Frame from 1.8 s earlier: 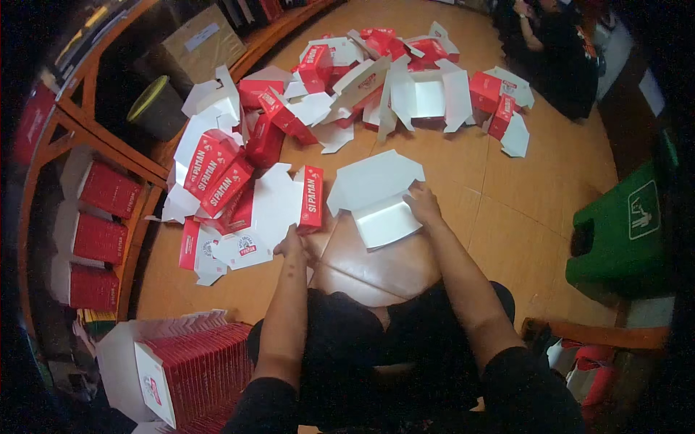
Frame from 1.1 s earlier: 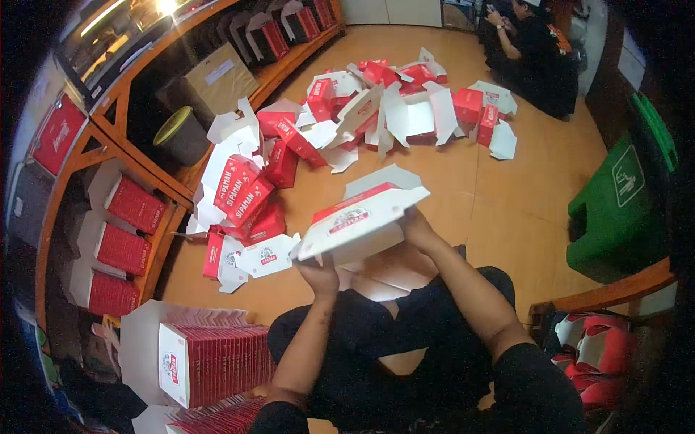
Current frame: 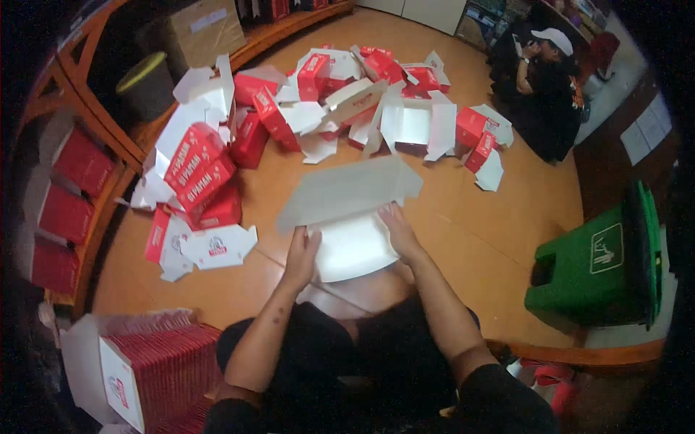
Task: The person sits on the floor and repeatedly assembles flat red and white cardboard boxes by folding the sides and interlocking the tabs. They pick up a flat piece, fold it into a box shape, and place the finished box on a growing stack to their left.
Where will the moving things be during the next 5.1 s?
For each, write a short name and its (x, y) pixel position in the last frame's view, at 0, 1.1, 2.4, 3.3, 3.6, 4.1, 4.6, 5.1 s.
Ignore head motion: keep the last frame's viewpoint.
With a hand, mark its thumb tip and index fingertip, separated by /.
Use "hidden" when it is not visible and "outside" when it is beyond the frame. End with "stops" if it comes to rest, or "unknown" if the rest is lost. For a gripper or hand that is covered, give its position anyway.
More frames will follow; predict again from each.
red and white cardboard box: (352, 222) (361, 222) (361, 240) (351, 236) (350, 242) (348, 241) (349, 242) (364, 237)
left hand: (315, 231)/(315, 223) (339, 266)/(344, 259) (345, 275)/(350, 271) (329, 259)/(333, 252) (323, 245)/(320, 241) (318, 238)/(316, 240) (326, 246)/(317, 242) (181, 154)/(169, 150)
right hand: (384, 210)/(382, 205) (387, 224)/(389, 215) (382, 219)/(387, 214) (379, 222)/(389, 219) (387, 243)/(387, 235) (386, 246)/(388, 240) (385, 245)/(389, 226) (360, 253)/(367, 242)

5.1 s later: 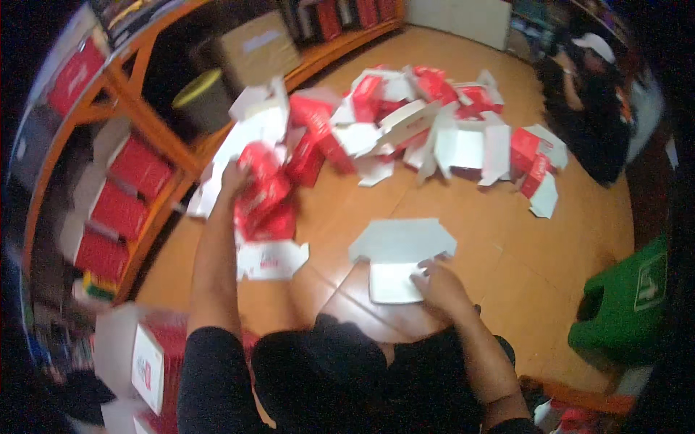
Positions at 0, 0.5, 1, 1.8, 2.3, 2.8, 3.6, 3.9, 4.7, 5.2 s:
red and white cardboard box: (250, 161) (204, 125) (347, 281) (373, 289) (482, 197) (421, 242) (424, 262) (426, 260) (420, 260) (413, 266)
left hand: (250, 166)/(239, 161) (242, 172)/(246, 164) (343, 340)/(354, 335) (320, 273)/(336, 265) (367, 255)/(367, 252) (395, 290)/(395, 278) (397, 300)/(399, 297) (399, 297)/(405, 288) (387, 276)/(387, 267) (377, 258)/(377, 248)
right hand: (413, 277)/(423, 267) (415, 263)/(419, 250) (401, 278)/(391, 276) (422, 267)/(407, 260) (488, 222)/(485, 220) (447, 256)/(451, 241) (461, 248)/(473, 240) (404, 273)/(414, 272) (442, 254)/(453, 243) (447, 271)/(448, 258)

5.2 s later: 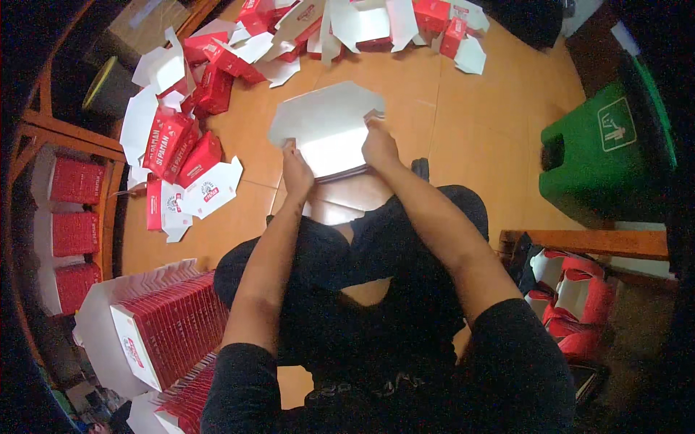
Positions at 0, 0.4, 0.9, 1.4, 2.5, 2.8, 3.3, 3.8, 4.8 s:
red and white cardboard box: (155, 137) (155, 137) (155, 137) (107, 108) (301, 153) (296, 141) (417, 92) (340, 121) (339, 122)
left hand: (297, 146)/(294, 139) (298, 148)/(297, 140) (203, 144)/(186, 143) (129, 124)/(128, 121) (262, 158)/(264, 157) (251, 150)/(249, 146) (301, 178)/(312, 168) (323, 178)/(321, 172) (316, 175)/(317, 160)
right hand: (373, 136)/(371, 125) (373, 139)/(374, 135) (369, 116)/(371, 110) (342, 129)/(339, 112) (335, 115)/(322, 121) (338, 127)/(339, 109) (385, 102)/(371, 90) (372, 112)/(368, 97) (319, 158)/(327, 161)

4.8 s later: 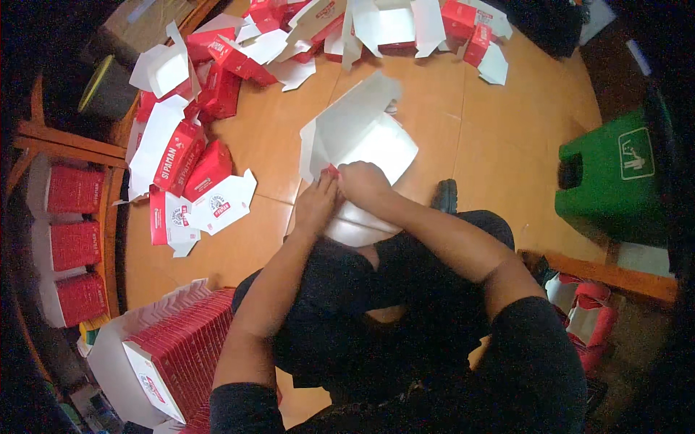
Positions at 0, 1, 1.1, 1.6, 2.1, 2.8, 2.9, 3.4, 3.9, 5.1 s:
red and white cardboard box: (364, 139) (334, 151) (335, 151) (375, 105) stops
red and white cardboard box: (172, 150) (172, 150) (172, 150) (172, 150) (159, 139) (314, 140) (305, 157) (318, 171) (365, 104) (373, 140)
left hand: (336, 193)/(337, 177) (296, 166)/(295, 170) (297, 166)/(296, 171) (267, 169)/(267, 170) (174, 149)/(172, 147) (248, 204)/(233, 193) (249, 187)/(241, 169) (259, 160)/(256, 153) (267, 162)/(265, 152) (348, 196)/(349, 188)
right hand: (341, 177)/(348, 178) (374, 143)/(375, 143) (375, 144)/(376, 146) (383, 136)/(391, 130) (380, 128)/(388, 119) (364, 139)/(362, 113) (359, 140)/(355, 115) (350, 148)/(348, 151) (402, 107)/(398, 108) (406, 123)/(411, 108)

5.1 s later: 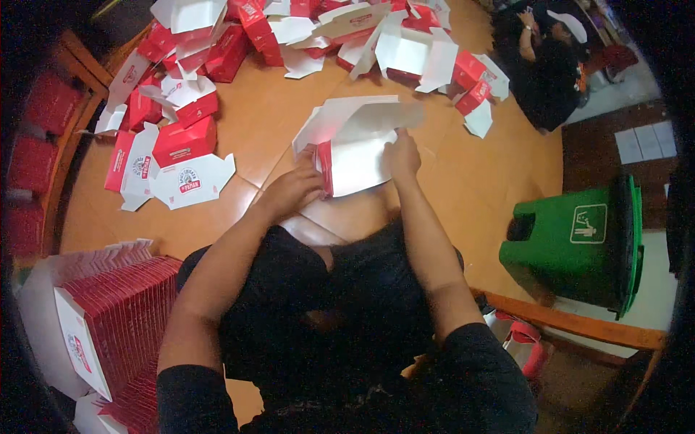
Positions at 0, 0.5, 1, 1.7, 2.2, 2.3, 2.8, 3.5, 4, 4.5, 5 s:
red and white cardboard box: (358, 150) (361, 144) (353, 148) (334, 145) (326, 144) stops
red and white cardboard box: (189, 100) (189, 100) (189, 100) (189, 100) (189, 100) (189, 100) (171, 86) (219, 243) (248, 222) (264, 235) (263, 251)
left hand: (319, 194)/(322, 187) (319, 191)/(327, 182) (311, 180)/(319, 166) (293, 152)/(290, 143) (256, 144)/(248, 144) (218, 129)/(203, 124) (147, 110)/(145, 117) (187, 215)/(198, 215) (190, 218)/(202, 217) (252, 302)/(240, 302) (269, 307)/(257, 295)
right hand: (391, 144)/(399, 133) (329, 159)/(337, 165) (341, 149)/(350, 156) (372, 151)/(374, 156) (380, 146)/(383, 147) (385, 142)/(388, 139) (384, 145)/(388, 139) (316, 247)/(311, 204) (298, 263)/(293, 227) (287, 270)/(295, 245) (287, 294)/(291, 273)

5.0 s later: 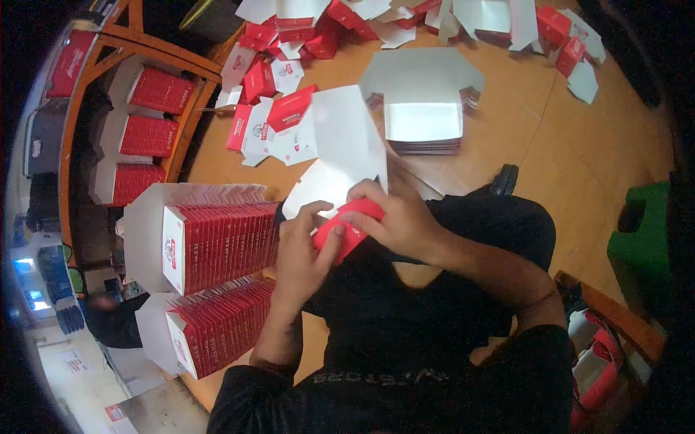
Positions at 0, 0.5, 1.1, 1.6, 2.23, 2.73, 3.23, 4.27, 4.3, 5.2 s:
red and white cardboard box: (342, 182) (342, 180) (331, 163) (337, 173) (467, 73) (470, 88) (458, 94) (467, 102) stops
left hand: (336, 229)/(329, 217) (328, 224)/(314, 219) (373, 224)/(363, 209) (294, 189)/(285, 183) (375, 112)/(368, 112) (424, 140)/(419, 134) (418, 144)/(416, 140) (426, 148)/(424, 144) (426, 148)/(424, 144) (420, 135)/(424, 124)
right hand: (352, 217)/(359, 198) (352, 212)/(361, 196) (377, 185)/(386, 160) (392, 159)/(385, 145) (475, 97)/(486, 87) (484, 94)/(489, 83) (491, 93)/(494, 82) (497, 96)/(502, 86) (498, 95)/(503, 85) (427, 114)/(439, 117)

